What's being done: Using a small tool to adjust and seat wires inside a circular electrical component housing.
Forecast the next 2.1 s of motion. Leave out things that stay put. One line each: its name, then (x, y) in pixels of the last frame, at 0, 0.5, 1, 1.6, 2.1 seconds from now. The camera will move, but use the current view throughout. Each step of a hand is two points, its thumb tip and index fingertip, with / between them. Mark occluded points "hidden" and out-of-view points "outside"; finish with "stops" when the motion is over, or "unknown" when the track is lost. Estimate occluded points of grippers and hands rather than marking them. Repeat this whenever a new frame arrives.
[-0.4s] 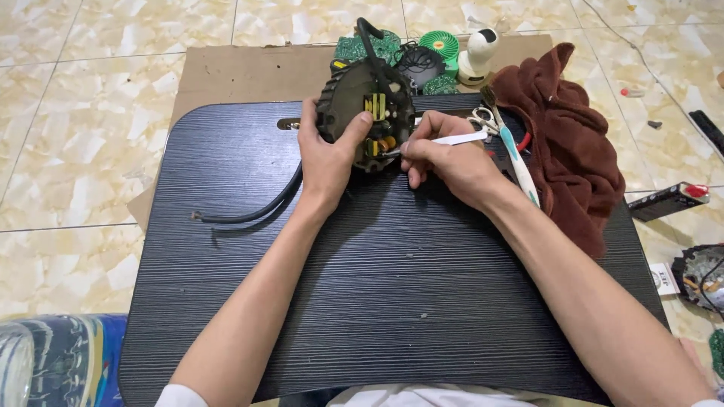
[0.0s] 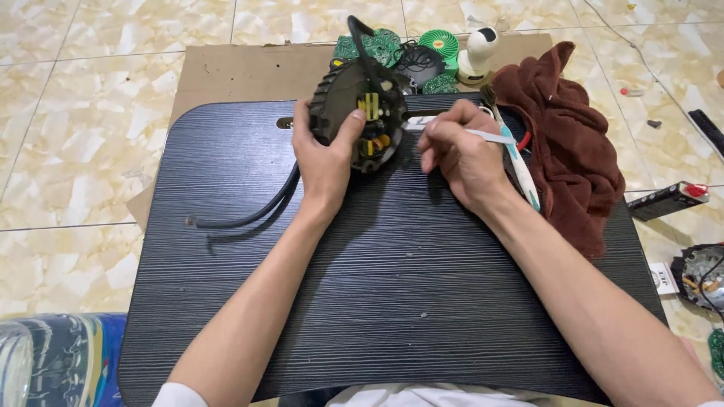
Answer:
metal tweezers: (469, 133) (431, 149) (442, 145) (420, 163) (413, 162)
right hand: (431, 123)/(439, 125) (401, 146)/(408, 140) (414, 131)/(422, 127) (391, 162)/(394, 158) (385, 162)/(391, 159)

